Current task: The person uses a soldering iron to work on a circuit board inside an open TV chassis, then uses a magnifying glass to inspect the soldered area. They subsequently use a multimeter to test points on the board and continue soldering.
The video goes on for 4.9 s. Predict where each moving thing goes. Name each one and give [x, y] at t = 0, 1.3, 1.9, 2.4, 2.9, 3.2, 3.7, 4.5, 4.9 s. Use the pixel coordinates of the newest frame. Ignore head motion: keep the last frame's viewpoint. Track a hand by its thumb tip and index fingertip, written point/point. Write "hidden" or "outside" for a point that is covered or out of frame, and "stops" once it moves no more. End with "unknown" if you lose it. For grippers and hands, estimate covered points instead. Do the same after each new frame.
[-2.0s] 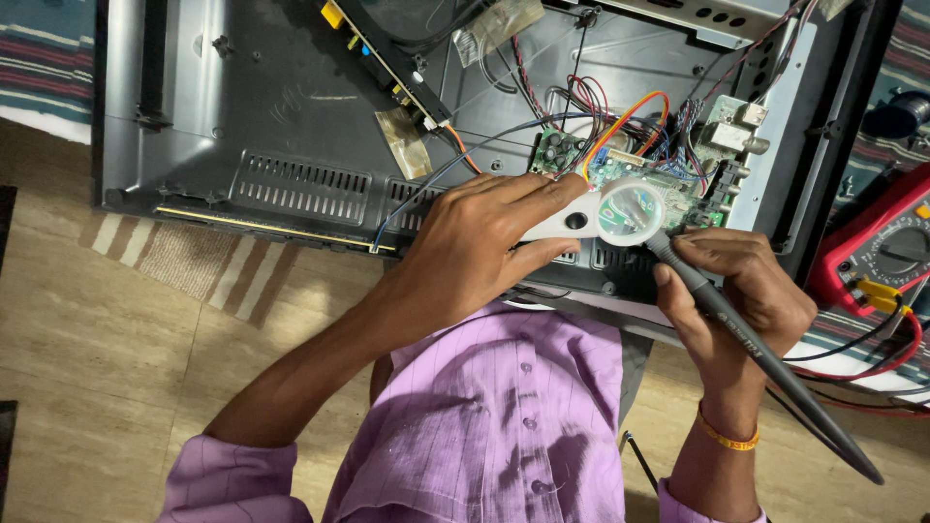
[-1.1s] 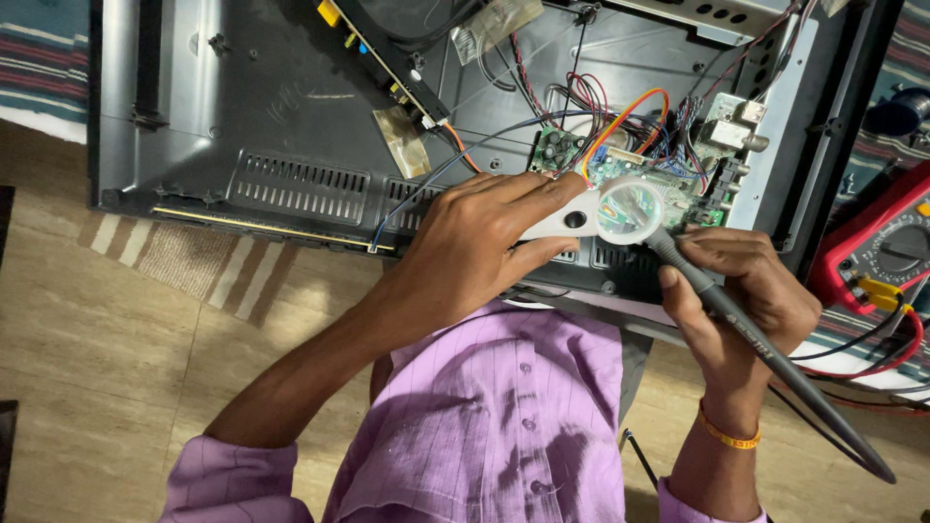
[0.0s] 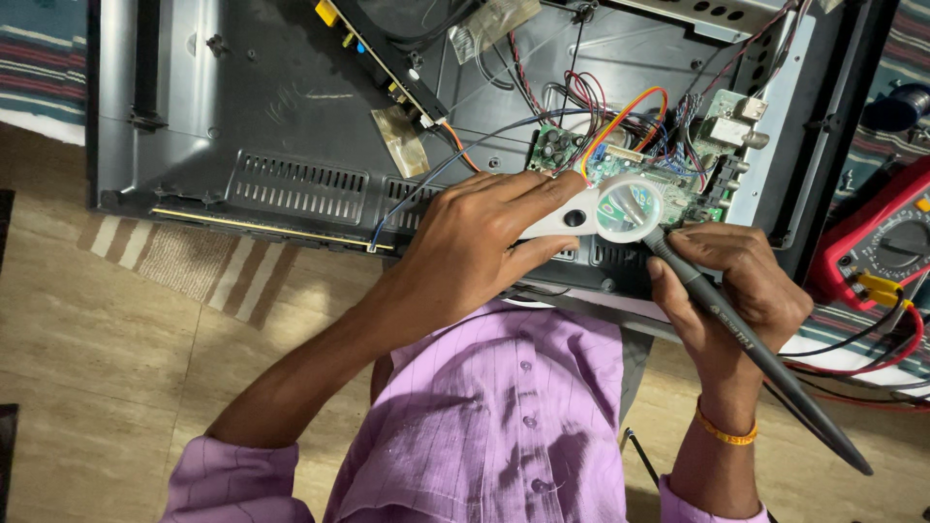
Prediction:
white magnifying glass: [591, 215] [593, 213] [600, 219] [575, 220] [548, 200] [551, 212] [553, 218] [591, 238] [593, 216]
dark grey soldering iron: [724, 312] [731, 313] outside [896, 432] [868, 469] [723, 287] [689, 255] [722, 237] [719, 239]
left hand: [573, 253]/[581, 176] [573, 253]/[581, 176] [572, 257]/[584, 182] [553, 251]/[565, 182] [543, 236]/[540, 177] [546, 245]/[541, 189] [545, 251]/[540, 197] [573, 270]/[587, 211] [573, 248]/[579, 189]
right hand: [655, 250]/[682, 244] [658, 255]/[682, 246] [877, 322]/[892, 322] [898, 471]/[889, 480] [920, 361]/outside [656, 273]/[705, 243] [638, 238]/[672, 224] [647, 228]/[709, 217] [641, 225]/[710, 203]

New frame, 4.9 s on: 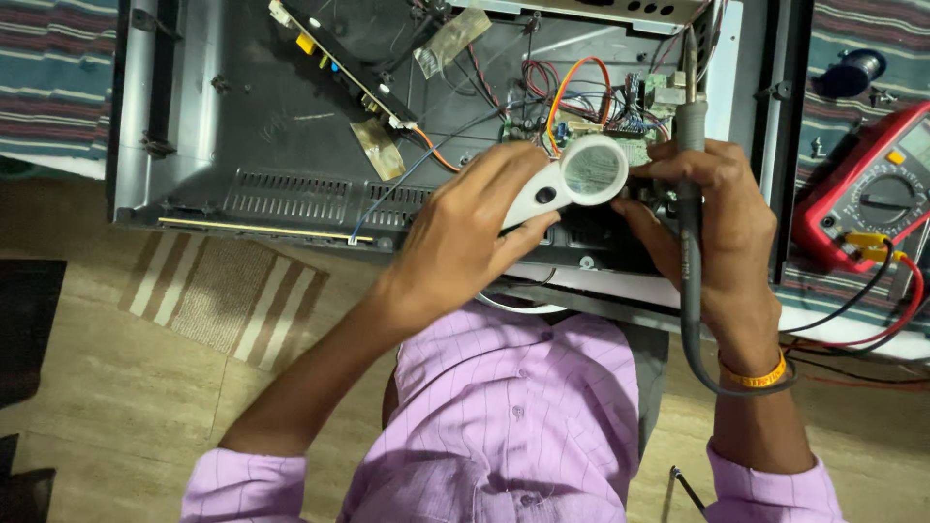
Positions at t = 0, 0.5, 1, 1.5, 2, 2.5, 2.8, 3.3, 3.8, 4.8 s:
white magnifying glass: [561, 186] [562, 194] [571, 189] [583, 186] [574, 186] [569, 189] [571, 195] [519, 174] [536, 186] [485, 194]
dark grey soldering iron: [690, 196] [692, 195] [697, 196] [700, 197] [770, 217] [742, 273] [730, 271] [818, 260] [844, 264] outside
left hand: [548, 222]/[542, 161] [541, 236]/[542, 208] [551, 244]/[555, 208] [566, 241]/[568, 208] [556, 248]/[562, 208] [557, 242]/[552, 210] [556, 244]/[548, 212] [527, 209]/[502, 179] [534, 219]/[518, 187] [490, 221]/[469, 192]
right hand: [616, 198]/[672, 159] [619, 203]/[672, 166] [620, 204]/[677, 166] [621, 202]/[678, 167] [727, 186]/[735, 158] [704, 241]/[718, 235] [688, 244]/[705, 236] [832, 250]/[797, 238] [839, 245]/[823, 220] outside

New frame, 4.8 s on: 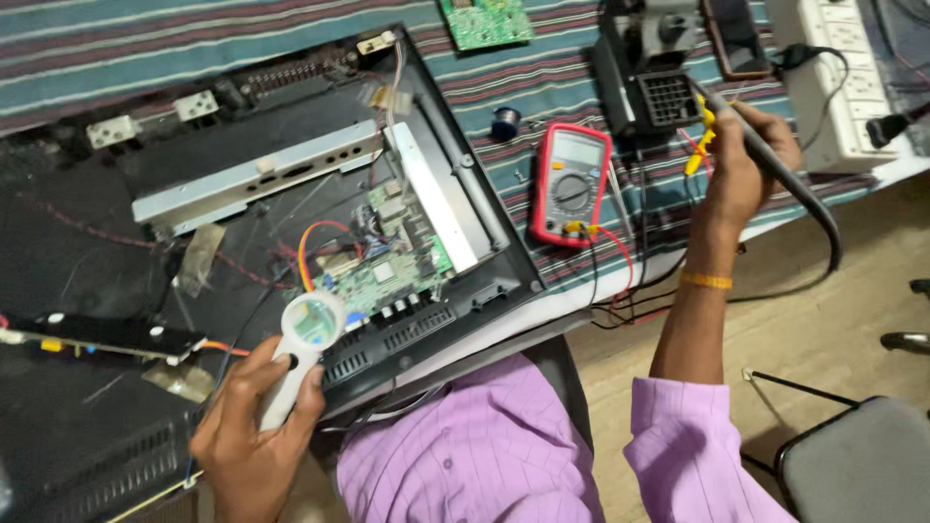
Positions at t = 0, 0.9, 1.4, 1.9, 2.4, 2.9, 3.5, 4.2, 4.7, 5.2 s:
white magnifying glass: [298, 353] [296, 352] [297, 352] [296, 351] [306, 341] [310, 332] [309, 331] [312, 332] [302, 336] [301, 335]
dark grey soldering iron: [750, 139] [712, 101] [735, 75] [763, 180] [670, 238] [479, 303] [469, 307] [470, 312] [471, 315] [472, 320]
left hand: [317, 370]/[281, 362] [316, 370]/[280, 358] [315, 369]/[280, 360] [317, 371]/[282, 357] [322, 363]/[287, 351] [327, 355]/[293, 348] [328, 355]/[292, 346] [328, 356]/[295, 347] [323, 358]/[288, 349] [320, 358]/[282, 351]
right hand: [728, 108]/[735, 104] [671, 56]/[680, 71] [682, 37]/[687, 72] [774, 143]/[751, 150] [643, 217]/[630, 225] [427, 299]/[431, 279] [416, 304]/[426, 285] [412, 304]/[424, 287] [413, 303]/[425, 289] [412, 307]/[428, 293]

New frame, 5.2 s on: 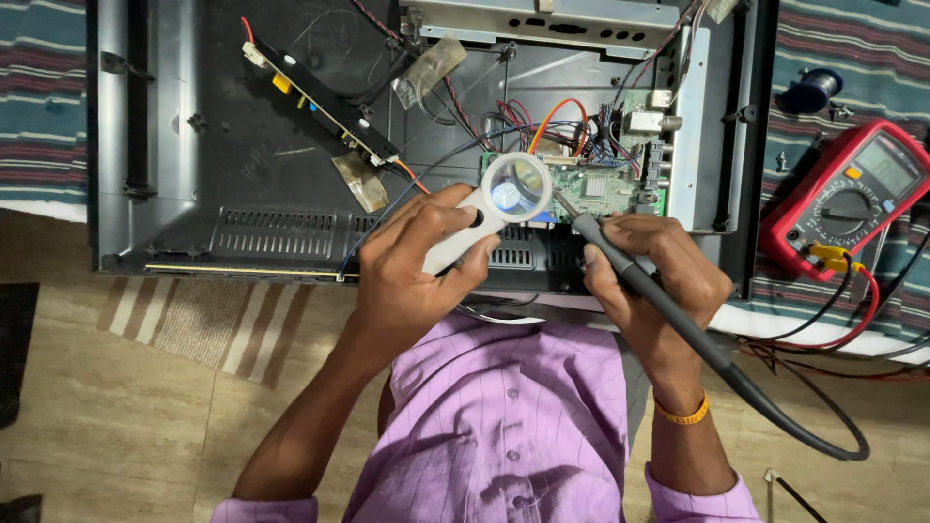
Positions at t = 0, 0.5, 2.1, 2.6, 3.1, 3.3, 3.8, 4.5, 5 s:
white magnifying glass: [487, 211] [489, 211] [489, 211] [486, 211] [529, 212] stops
dark grey soldering iron: [654, 293] [646, 300] [654, 301] hidden hidden hidden [730, 301] [697, 282] [692, 292]
left hand: [489, 243]/[465, 216] [491, 243]/[468, 217] [491, 244]/[467, 218] [491, 244]/[466, 218] [517, 247]/[511, 223] [521, 244]/[517, 221] [519, 251]/[524, 224] [513, 259]/[520, 223] [513, 259]/[521, 221]

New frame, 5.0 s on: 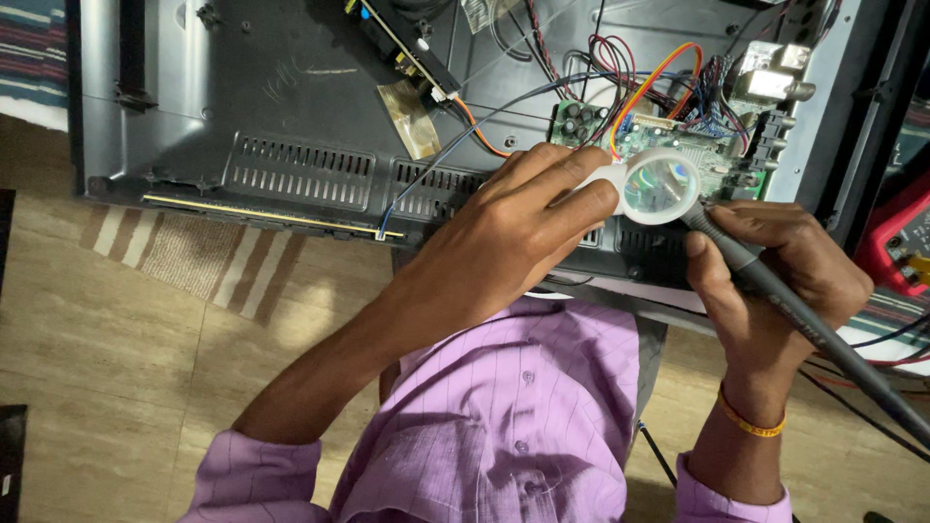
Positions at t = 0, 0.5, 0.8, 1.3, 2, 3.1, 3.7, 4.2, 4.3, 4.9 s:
dark grey soldering iron: [785, 299] [775, 306] [774, 308] [768, 307] [772, 306] [787, 300] [778, 309] [750, 314] stops
right hand: [696, 228]/[725, 229] [686, 225]/[712, 226] [683, 225]/[711, 228] [681, 222]/[711, 229] [689, 226]/[716, 228] [700, 223]/[728, 225] [689, 222]/[716, 230] [680, 223]/[706, 231] [677, 224]/[703, 231] [691, 238]/[719, 233]

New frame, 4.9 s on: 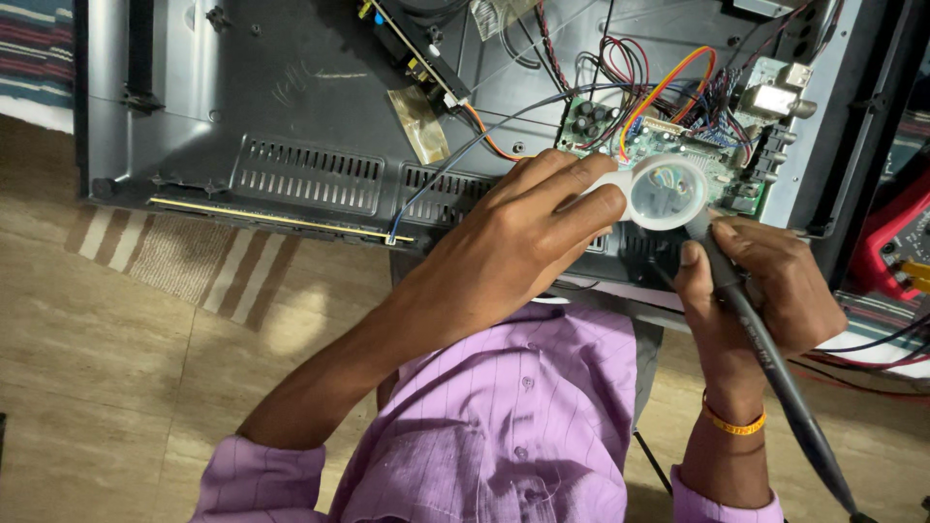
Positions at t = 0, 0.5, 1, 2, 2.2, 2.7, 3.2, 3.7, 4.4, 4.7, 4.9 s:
white magnifying glass: [628, 193] [629, 194] [610, 191] [583, 189] [609, 181] [740, 160] [690, 199] [750, 165] [693, 184] [697, 194] [703, 192]
dark grey soldering iron: [753, 325] [750, 322] [850, 329] outside outside hidden hidden hidden hidden hidden hidden
left hand: [595, 241]/[619, 203] [598, 239]/[618, 205] [586, 229]/[590, 197] [575, 218]/[560, 183] [604, 214]/[583, 173] [704, 232]/[705, 141] [584, 202]/[610, 139] [591, 189]/[621, 148] [567, 188]/[609, 148] stops
right hand: [694, 245]/[721, 240] [691, 245]/[719, 244] [857, 282]/[877, 278] outside outside [719, 208]/[777, 137] [670, 229]/[717, 203] [720, 195]/[770, 176] [689, 207]/[710, 194] [696, 213]/[713, 206] [702, 211]/[716, 206]

